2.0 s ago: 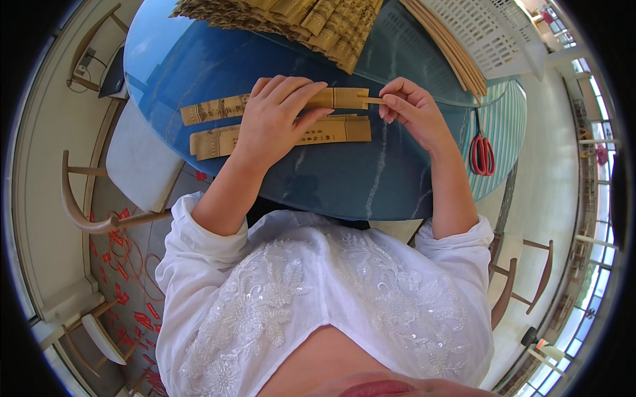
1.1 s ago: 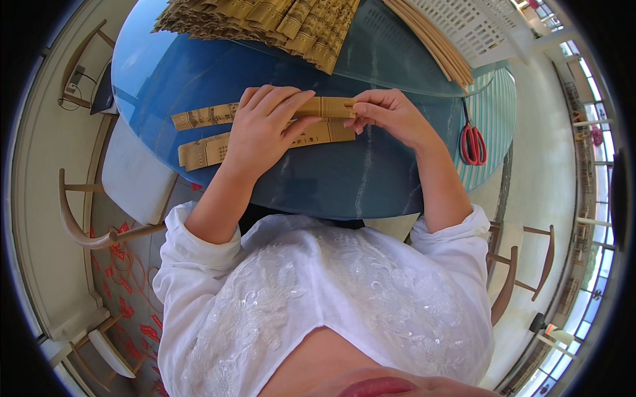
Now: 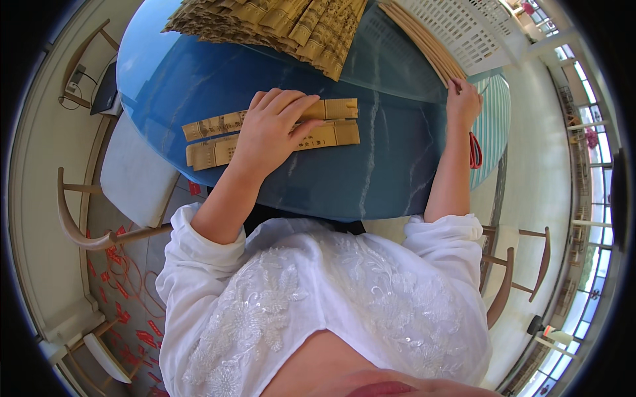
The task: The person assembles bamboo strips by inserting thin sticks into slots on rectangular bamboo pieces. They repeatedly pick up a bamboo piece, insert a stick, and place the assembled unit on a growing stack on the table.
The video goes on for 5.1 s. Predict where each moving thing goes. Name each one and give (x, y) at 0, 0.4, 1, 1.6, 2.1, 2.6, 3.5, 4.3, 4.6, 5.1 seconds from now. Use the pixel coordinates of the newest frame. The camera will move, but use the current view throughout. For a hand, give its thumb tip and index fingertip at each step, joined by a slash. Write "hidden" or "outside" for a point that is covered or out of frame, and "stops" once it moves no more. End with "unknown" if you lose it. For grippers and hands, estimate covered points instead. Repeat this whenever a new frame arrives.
printed brown paper sleeve: (270, 114) (267, 113) (265, 113) (266, 113) (267, 113) (264, 112) (262, 113) (266, 114) (268, 115) (330, 90)
wooden chopstick: hidden hidden (436, 31) (427, 93) (428, 86) (410, 80) (371, 81) (358, 96) (358, 99) (417, 75)
left hand: (316, 124)/(316, 97) (313, 122)/(312, 94) (307, 117)/(307, 91) (310, 117)/(305, 92) (309, 118)/(307, 91) (308, 114)/(306, 87) (303, 110)/(301, 84) (313, 118)/(311, 92) (314, 121)/(313, 91) (301, 108)/(297, 84)
right hand: (450, 81)/(453, 80) (449, 80)/(453, 82) (465, 68)/(463, 66) (495, 86)/(485, 83) (492, 83)/(483, 81) (471, 75)/(461, 77) (440, 68)/(427, 74) (384, 87)/(355, 88) (377, 91)/(352, 98) (433, 66)/(410, 72)

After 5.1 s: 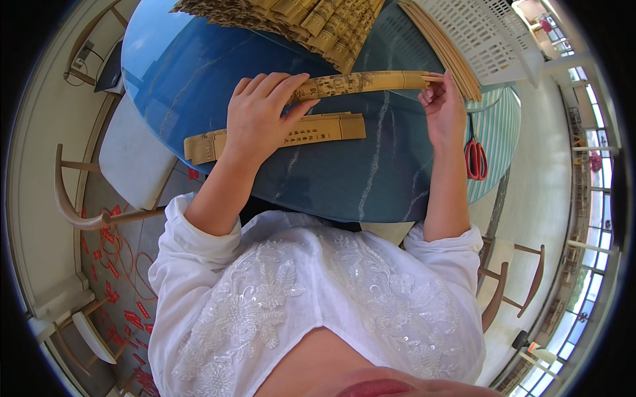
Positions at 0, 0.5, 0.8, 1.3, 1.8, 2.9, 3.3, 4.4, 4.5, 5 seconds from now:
printed brown paper sleeve: (340, 84) (340, 89) (344, 85) (342, 83) (361, 70) (377, 74) outside outside outside hidden
left hand: (308, 100)/(306, 75) (313, 103)/(311, 80) (312, 101)/(307, 78) (311, 99)/(306, 76) (295, 80)/(286, 62) (282, 79)/(289, 74) outside/(247, 0) (293, 6)/(265, 2) (296, 7)/(270, 3) (320, 32)/outside
right hand: (449, 72)/(425, 74) (431, 70)/(401, 72) (437, 69)/(403, 67) (435, 71)/(402, 66) (451, 70)/(428, 63) (466, 73)/(441, 59) (449, 68)/(422, 56) (451, 87)/(459, 82) stops

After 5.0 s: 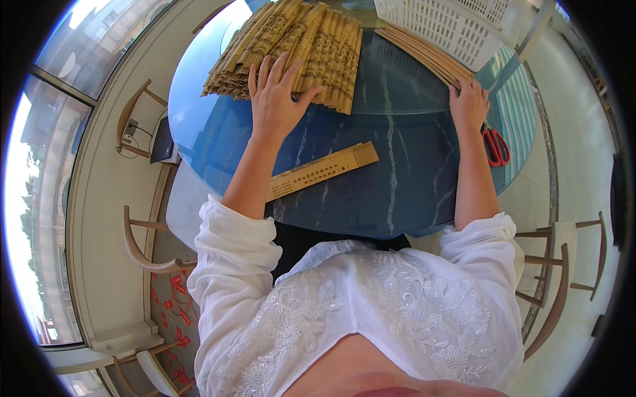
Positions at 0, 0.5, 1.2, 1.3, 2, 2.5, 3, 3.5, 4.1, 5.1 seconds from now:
wooden chopstick: hidden hidden (452, 51) (423, 60) (416, 106) (421, 111) (424, 113) (426, 112) (424, 112) (419, 112)
left hand: (317, 86)/(300, 60) (327, 170)/(324, 143) (314, 183)/(312, 166) (314, 182)/(313, 167) (299, 167)/(300, 160) (319, 167)/(317, 156) (359, 161)/(359, 152) (358, 162)/(358, 153) (357, 161)/(357, 154) (354, 153)/(351, 149)
right hand: (452, 87)/(458, 80) (453, 83)/(457, 86) (503, 75)/(493, 73) (499, 73)/(487, 74) (474, 68)/(462, 71) (478, 66)/(466, 73) (481, 66)/(469, 74) (483, 67)/(470, 73) (481, 67)/(468, 73) (476, 67)/(464, 74)

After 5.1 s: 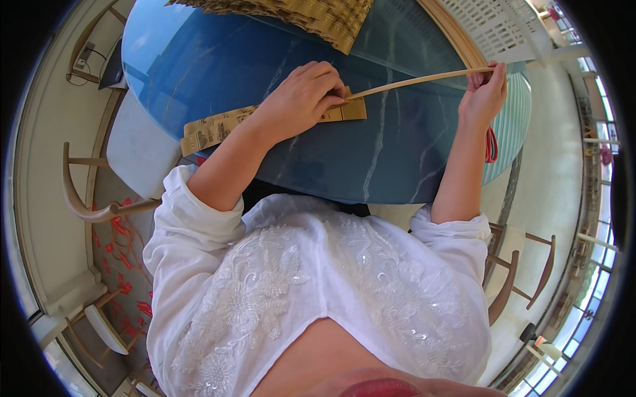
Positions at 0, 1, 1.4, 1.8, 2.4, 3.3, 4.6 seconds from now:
printed brown paper sleeve: (268, 109) (272, 83) (273, 76) (283, 74) (288, 76) (298, 75) (292, 75)
wooden chopstick: (422, 78) (392, 57) (374, 67) (378, 79) (371, 87) hidden hidden
left hand: (339, 99)/(336, 95) (335, 79)/(331, 54) (334, 79)/(332, 54) (339, 88)/(343, 61) (340, 96)/(349, 68) (323, 84)/(330, 57) (326, 82)/(328, 55)
right hand: (503, 64)/(487, 63) (463, 48)/(443, 50) (398, 61)/(388, 70) (394, 77)/(380, 79) (375, 86)/(363, 83) (427, 55)/(428, 48) (451, 67)/(454, 69)

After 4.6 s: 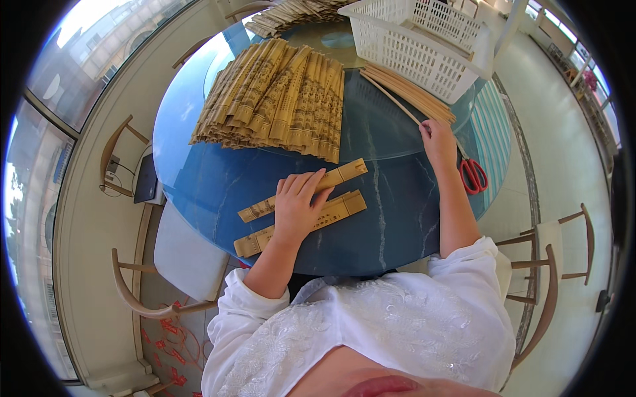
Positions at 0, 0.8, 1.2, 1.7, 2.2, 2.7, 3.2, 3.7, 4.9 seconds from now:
wooden chopstick: (394, 99) (388, 109) (400, 108) (434, 120) (419, 129) (400, 140) (381, 142) (376, 147) (365, 170)
wooden chopstick: hidden (385, 118) (400, 104) stops
right hand: (422, 126)/(425, 126) (417, 136)/(420, 135) (419, 140)/(424, 141) (407, 128)/(400, 129) (381, 149)/(375, 148) (391, 136)/(373, 131) (413, 123)/(402, 124) (408, 125)/(397, 129) (373, 162)/(360, 170)

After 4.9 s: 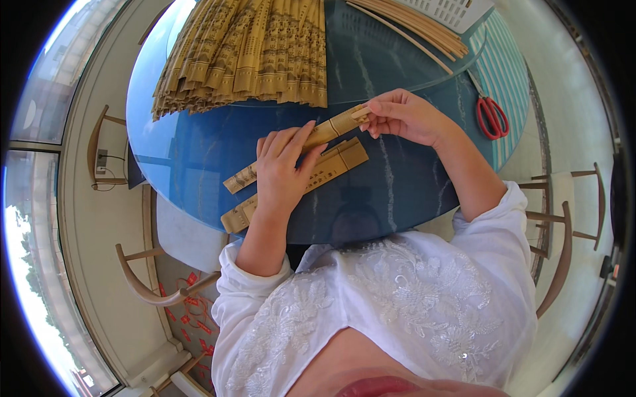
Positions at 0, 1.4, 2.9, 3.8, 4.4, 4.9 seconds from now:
printed brown paper sleeve: (296, 147) (287, 148) (288, 157) stops
right hand: (371, 103)/(356, 113) (362, 107)/(358, 99) (354, 119)/(358, 112) (356, 115)/(358, 106) (356, 116)/(356, 107) (353, 117)/(354, 109)

